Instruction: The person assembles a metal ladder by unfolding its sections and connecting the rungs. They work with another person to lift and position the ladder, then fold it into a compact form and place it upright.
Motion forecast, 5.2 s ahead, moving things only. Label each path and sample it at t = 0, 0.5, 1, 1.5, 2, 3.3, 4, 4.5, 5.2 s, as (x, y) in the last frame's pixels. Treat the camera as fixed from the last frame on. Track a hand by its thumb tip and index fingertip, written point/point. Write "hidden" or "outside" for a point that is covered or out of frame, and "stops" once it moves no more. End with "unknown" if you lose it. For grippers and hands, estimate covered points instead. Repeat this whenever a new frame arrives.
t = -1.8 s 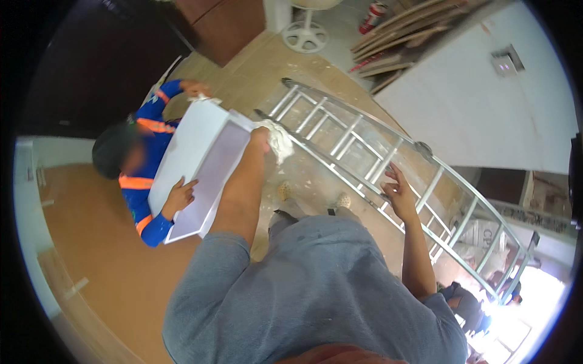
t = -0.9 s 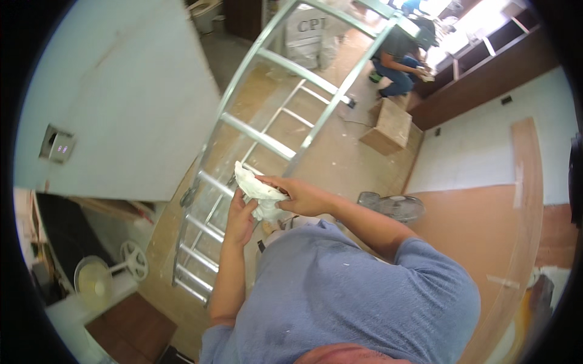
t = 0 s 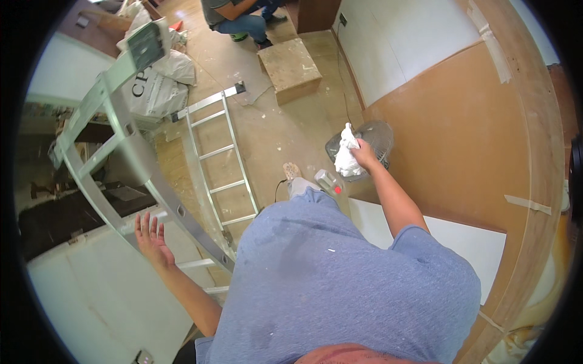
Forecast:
white cloth rag: (347, 153) (325, 213) (339, 235) (324, 195) (324, 195) (324, 195) (324, 195) (324, 195) hidden
folding aluminum ladder: (169, 205) (145, 203) (143, 199) (167, 222) (167, 222) (186, 274) (156, 230) (159, 222) (190, 251)
left hand: (142, 225)/(138, 216) (113, 203)/(124, 202) (119, 188)/(130, 188) (128, 231)/(144, 225) (199, 325)/(204, 313) (211, 252)/(205, 267) (223, 259)/(215, 271) (220, 254)/(214, 265) (213, 248)/(207, 259)
right hand: (352, 149)/(352, 142) (338, 197)/(339, 194) (348, 215)/(349, 216) (316, 211)/(321, 204) (323, 164)/(323, 163) (90, 49)/(79, 45) (104, 97)/(103, 94) (110, 85)/(110, 85) (133, 64)/(129, 63)

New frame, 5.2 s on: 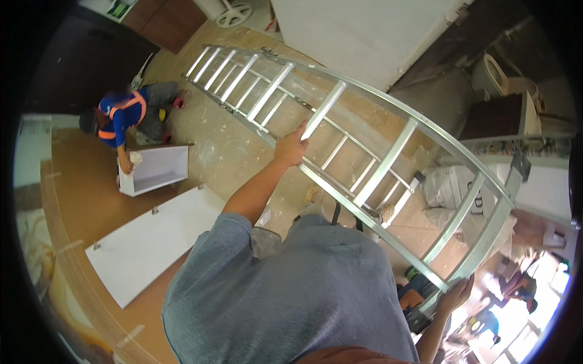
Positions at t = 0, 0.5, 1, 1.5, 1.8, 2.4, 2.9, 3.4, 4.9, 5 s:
right hand: (466, 281)/(473, 273) (469, 277)/(474, 271) (469, 277)/(477, 269) (472, 273)/(477, 268) (472, 269)/(476, 262) stops

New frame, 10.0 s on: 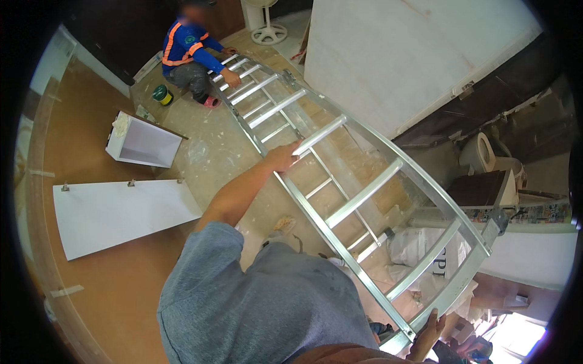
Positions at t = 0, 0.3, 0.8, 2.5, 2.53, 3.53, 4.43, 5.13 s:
folding aluminum ladder: (319, 137) (319, 136) (317, 132) (320, 137) (320, 137) (320, 139) (318, 162) (314, 175)
left hand: (298, 160)/(301, 141) (298, 159)/(301, 140) (296, 157)/(298, 137) (298, 159)/(302, 140) (298, 159)/(302, 140) (299, 162)/(302, 143) (298, 178)/(300, 170) (301, 186)/(305, 178)
right hand: (437, 311)/(439, 307) (440, 314)/(443, 309) (445, 314)/(448, 307) (441, 313)/(443, 306) (441, 313)/(444, 306) (436, 310)/(440, 306) (345, 319)/(363, 316) (298, 301)/(309, 298)

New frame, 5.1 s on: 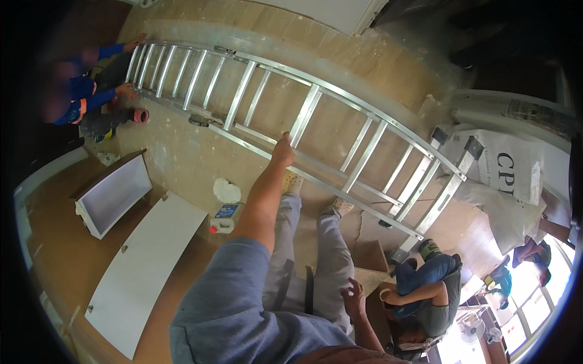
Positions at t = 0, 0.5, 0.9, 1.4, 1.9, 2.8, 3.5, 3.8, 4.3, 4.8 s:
folding aluminum ladder: (296, 114) (282, 110) (248, 87) stops
left hand: (287, 149)/(287, 136) (295, 156)/(293, 137) (301, 211)/(300, 206) (281, 269)/(282, 265) unknown
right hand: (342, 291)/(352, 279) (342, 281)/(352, 277) (342, 275)/(351, 269) (348, 271)/(352, 262) (343, 273)/(348, 263) (276, 254)/(282, 245) (265, 280)/(273, 273) (262, 284)/(270, 275) (245, 291)/(252, 286) (232, 279)/(239, 273)

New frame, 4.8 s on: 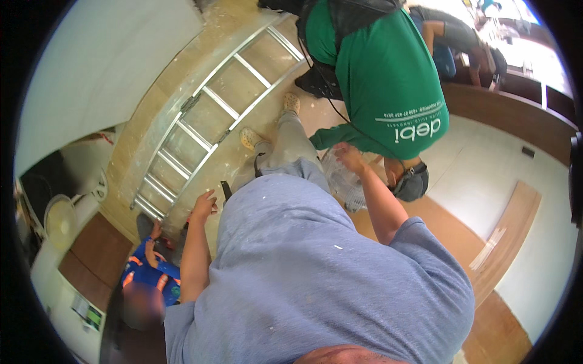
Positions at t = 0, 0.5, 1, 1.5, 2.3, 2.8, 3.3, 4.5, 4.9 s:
left hand: (215, 199)/(214, 191) (190, 166)/(190, 156) (215, 184)/(215, 177) (254, 186)/(249, 179) (261, 168)/(256, 162) (248, 174)/(247, 169) (227, 179)/(228, 177) (291, 150)/(287, 147) (294, 151)/(290, 147)
right hand: (335, 154)/(334, 149) (331, 156)/(331, 152) (314, 135)/(313, 130) (303, 114)/(302, 110) (314, 84)/(312, 82) (319, 109)/(319, 105) (312, 132)/(312, 128) (353, 58)/(353, 58) (321, 56)/(316, 55)

